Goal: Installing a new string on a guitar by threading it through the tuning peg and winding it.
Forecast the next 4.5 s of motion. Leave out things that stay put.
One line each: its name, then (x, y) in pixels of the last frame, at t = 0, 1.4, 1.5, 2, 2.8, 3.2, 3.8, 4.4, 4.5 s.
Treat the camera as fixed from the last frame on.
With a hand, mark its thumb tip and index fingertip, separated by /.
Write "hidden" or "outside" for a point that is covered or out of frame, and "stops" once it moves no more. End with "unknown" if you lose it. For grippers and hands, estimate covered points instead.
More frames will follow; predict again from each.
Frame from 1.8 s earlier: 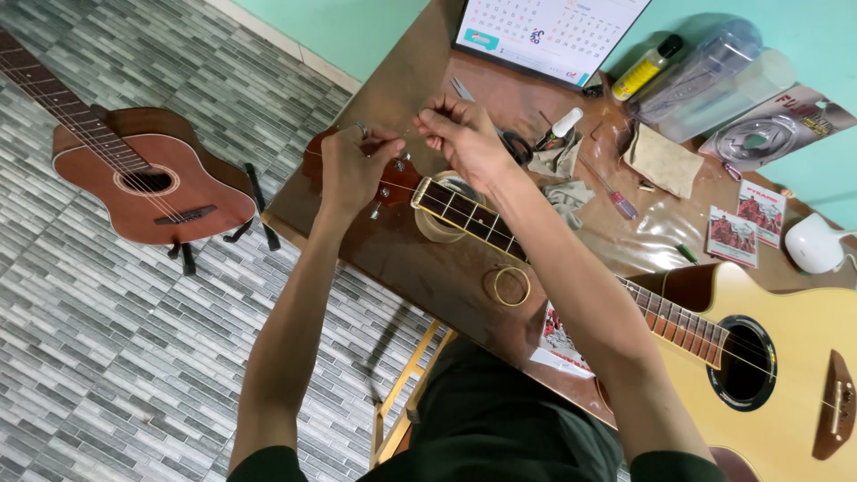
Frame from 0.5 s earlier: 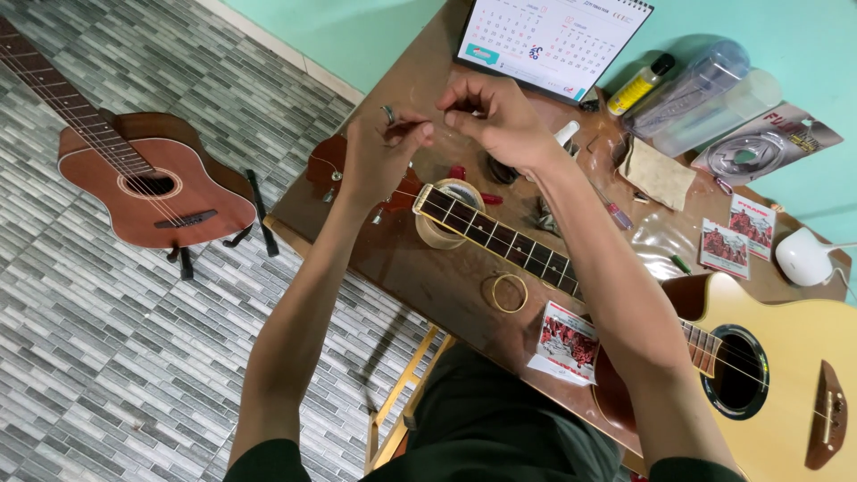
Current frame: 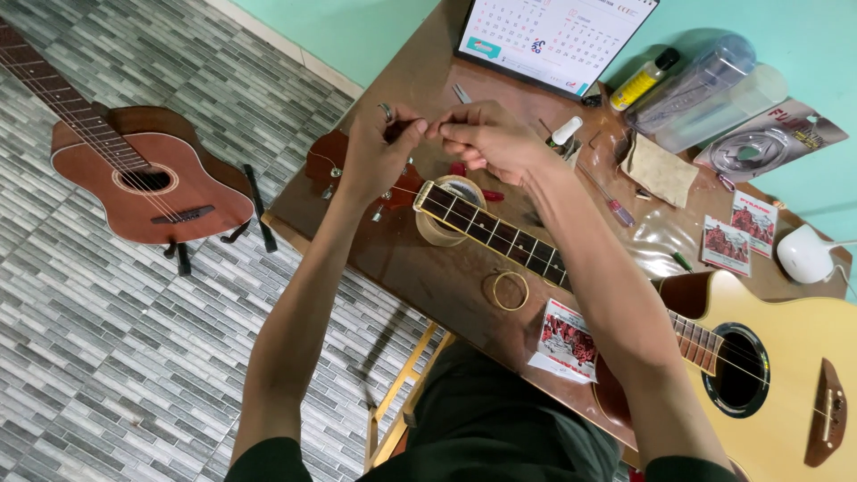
thin metal guitar string: (430, 130) (440, 112) (439, 110) (438, 101) (426, 104) (424, 94) (446, 92) (450, 84) (450, 84)
left hand: (425, 120)/(425, 126) (421, 123)/(421, 132) (422, 121)/(423, 128) (426, 113)/(434, 115) (426, 86)/(429, 95) (428, 57)/(430, 68) (448, 105)/(448, 84) (445, 99)/(448, 99) (445, 100)/(446, 99)
right hand: (440, 132)/(440, 137) (455, 95)/(461, 106) (454, 92)/(460, 106) (450, 86)/(447, 79) (419, 119)/(411, 109) (425, 111)/(419, 108) (457, 72)/(454, 67) (463, 66)/(460, 65) (462, 66)/(459, 66)

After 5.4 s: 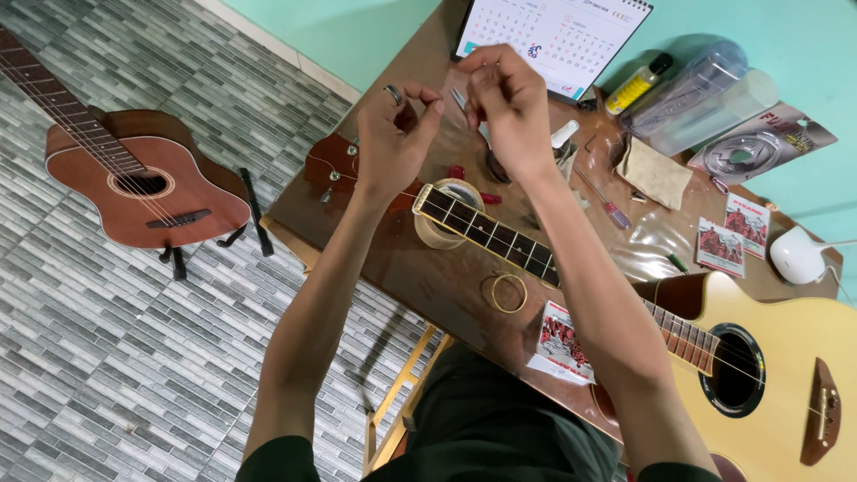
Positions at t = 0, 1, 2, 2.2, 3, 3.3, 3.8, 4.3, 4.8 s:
thin metal guitar string: (446, 83) (450, 98) (448, 97) (450, 99) (451, 116) stops
left hand: (436, 104)/(439, 108) (441, 106)/(441, 102) (441, 105)/(442, 98) (442, 106)/(442, 106) (442, 121)/(444, 124) (438, 120)/(443, 118) stops
right hand: (479, 70)/(462, 71) (460, 106)/(462, 108) (464, 103)/(463, 105) (465, 104)/(462, 105) (453, 122)/(458, 132) (461, 122)/(454, 129) (445, 130)/(448, 123) (456, 133)/(462, 98) (451, 119)/(455, 114)

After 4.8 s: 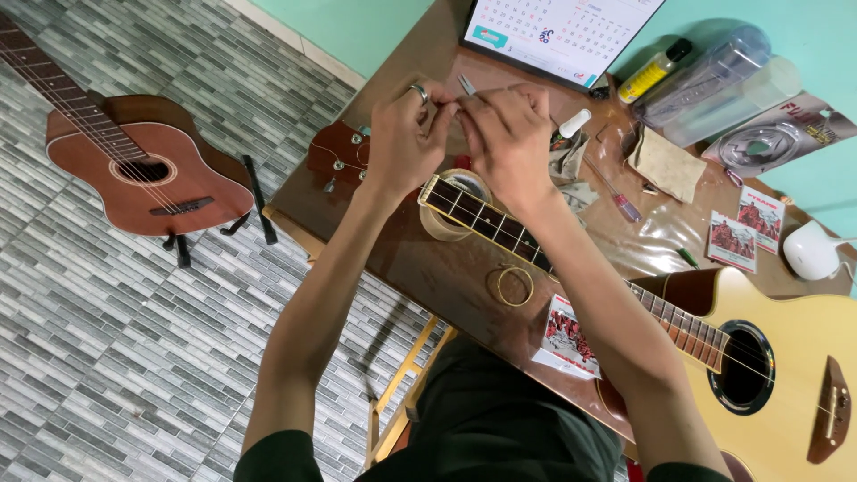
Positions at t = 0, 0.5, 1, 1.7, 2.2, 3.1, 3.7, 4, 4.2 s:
thin metal guitar string: (458, 106) (460, 111) (461, 113) (461, 122) (469, 121) stops
left hand: (451, 103)/(445, 108) (452, 109)/(452, 117) (450, 115)/(453, 119) (454, 132)/(451, 137) (460, 129)/(460, 129) stops
right hand: (459, 107)/(463, 102) (468, 116)/(462, 113) (471, 116)/(466, 117) (483, 140)/(484, 145) (482, 143)/(476, 127) (473, 133)/(469, 128) stops

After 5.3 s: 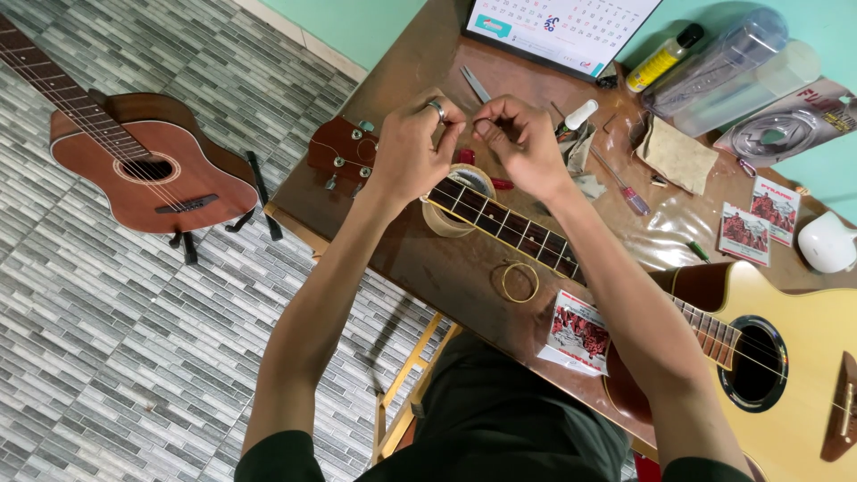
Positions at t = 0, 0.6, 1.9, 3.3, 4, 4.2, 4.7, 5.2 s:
thin metal guitar string: (471, 122) (473, 124) (465, 122) (390, 95) (400, 108) (403, 117) (392, 130) (391, 121)
left hand: (459, 120)/(458, 127) (459, 118)/(461, 129) (456, 122)/(455, 129) (363, 122)/(382, 114) (401, 134)/(398, 140) (401, 130)/(399, 136) (382, 111)/(381, 117) (384, 93)/(380, 100)
right hand: (474, 125)/(471, 126) (480, 120)/(473, 121) (472, 121)/(472, 120) (406, 93)/(396, 87) (404, 71)/(395, 75) (412, 73)/(397, 102) (405, 154)/(400, 156) (402, 150)/(397, 150)

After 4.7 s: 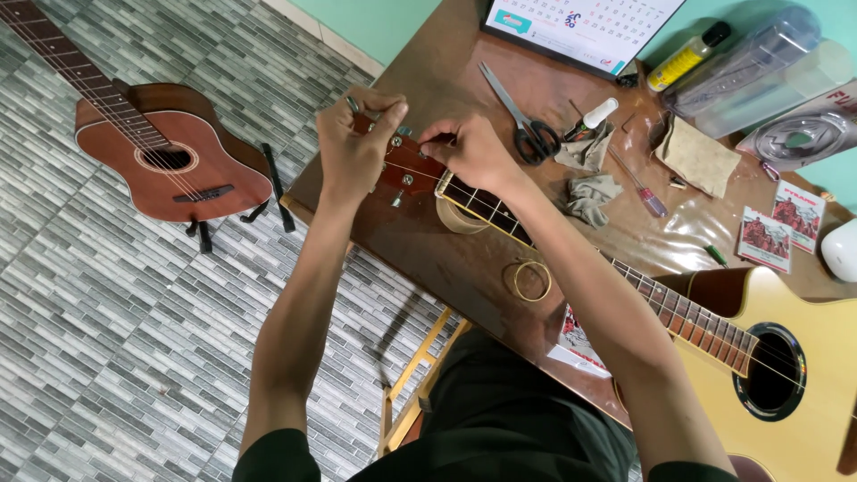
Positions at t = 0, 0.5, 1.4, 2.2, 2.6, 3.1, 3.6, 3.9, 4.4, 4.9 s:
thin metal guitar string: (410, 123) (410, 114) (430, 115) (434, 92) (443, 79) (453, 61) (454, 59) (457, 53) (482, 41) (499, 45)
left hand: (401, 104)/(400, 110) (405, 86)/(401, 93) (429, 135)/(427, 133) (427, 137)/(431, 140) (429, 136)/(432, 136) (430, 135)/(433, 133) (430, 135)/(433, 134) (441, 132)/(433, 113) (486, 46)/(489, 38) (491, 52)/(492, 57)
right hand: (422, 148)/(416, 150) (419, 144)/(414, 144) (430, 99)/(427, 94) (443, 71)/(440, 65) (454, 47)/(453, 42) (469, 34)/(468, 28) (472, 32)/(473, 30) (471, 31)/(472, 29) (488, 29)/(492, 26) (515, 33)/(517, 37)

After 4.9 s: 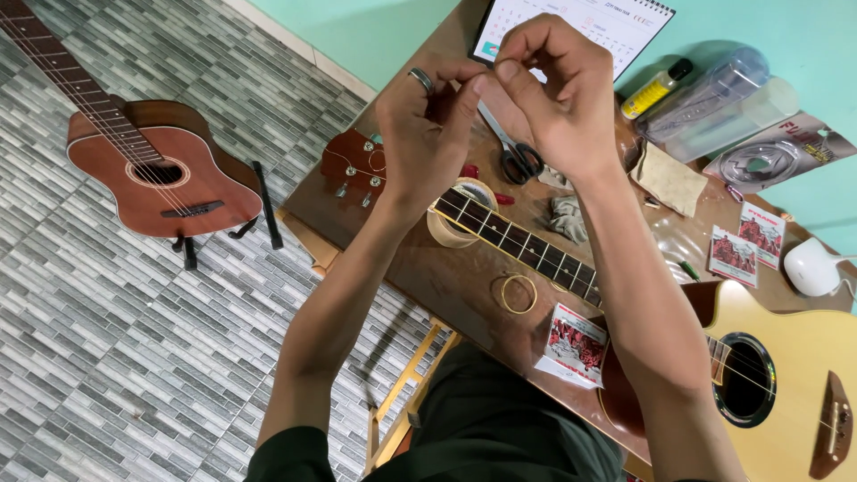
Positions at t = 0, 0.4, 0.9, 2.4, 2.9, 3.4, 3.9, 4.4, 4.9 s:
thin metal guitar string: (489, 71) (483, 76) (492, 80) (493, 123) (487, 128) (491, 133) (496, 132) stops
left hand: (483, 77)/(483, 81) (478, 81)/(480, 82) (478, 80)/(486, 86) (470, 120)/(483, 125) (472, 119)/(467, 125) (481, 123)/(466, 139) (488, 125)/(479, 135) (488, 128)/(487, 134) (486, 132)/(484, 136)
right hand: (503, 62)/(504, 65) (490, 77)/(498, 79) (506, 75)/(509, 83) (500, 138)/(516, 139) (498, 141)/(497, 131) (493, 134)/(500, 132) (503, 133)/(505, 136) (509, 134)/(508, 139) (508, 149)/(508, 131)

